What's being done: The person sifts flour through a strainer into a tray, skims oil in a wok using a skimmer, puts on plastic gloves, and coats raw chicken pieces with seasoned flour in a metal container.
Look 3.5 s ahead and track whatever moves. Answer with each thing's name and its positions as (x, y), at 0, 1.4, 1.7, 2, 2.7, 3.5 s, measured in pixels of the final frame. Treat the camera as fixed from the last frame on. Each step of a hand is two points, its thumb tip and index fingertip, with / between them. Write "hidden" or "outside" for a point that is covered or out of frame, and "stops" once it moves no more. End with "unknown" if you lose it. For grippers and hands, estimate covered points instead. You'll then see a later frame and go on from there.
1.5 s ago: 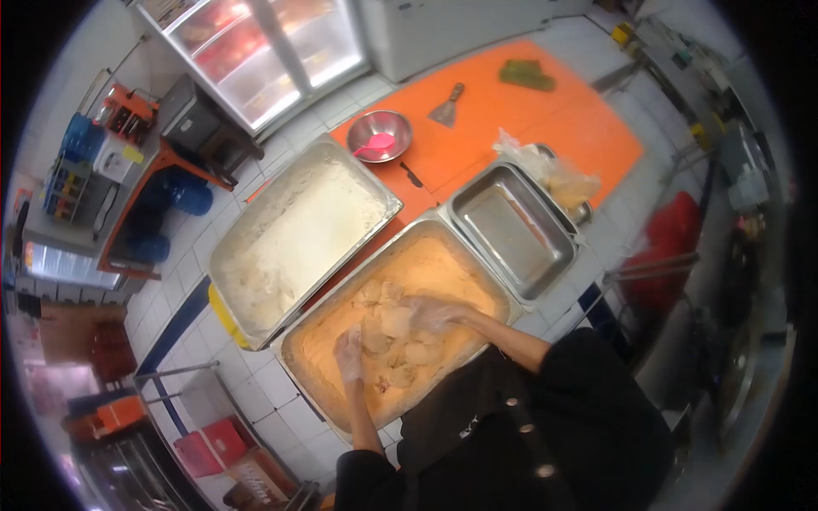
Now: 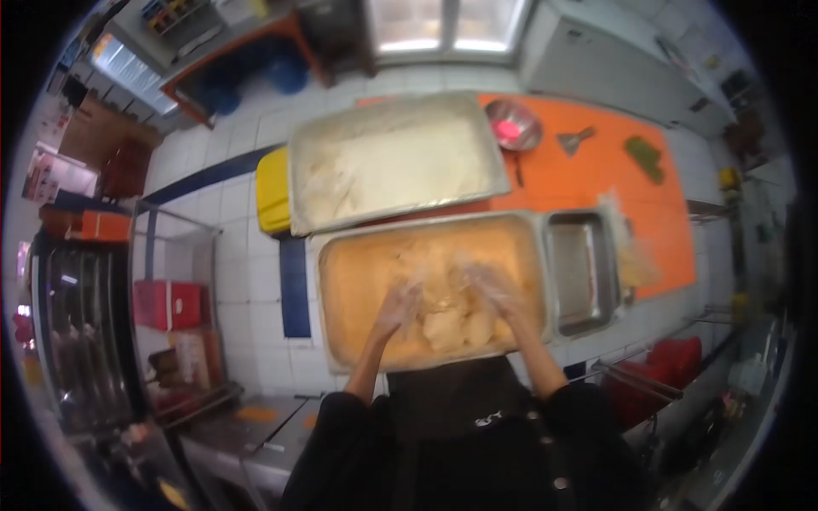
pile of flour-coated chicken pieces: (447, 314) (431, 291) (430, 279) (427, 281) (427, 281) hidden
left hand: (409, 292)/(412, 284) (421, 283)/(399, 274) (410, 286)/(399, 274) (420, 321)/(414, 308) (385, 302)/(378, 291) (687, 376)/(691, 360)
right hand: (470, 276)/(463, 272) (447, 279)/(446, 287) (435, 280)/(436, 286) (399, 273)/(399, 280) (378, 366)/(375, 357) (664, 419)/(662, 416)

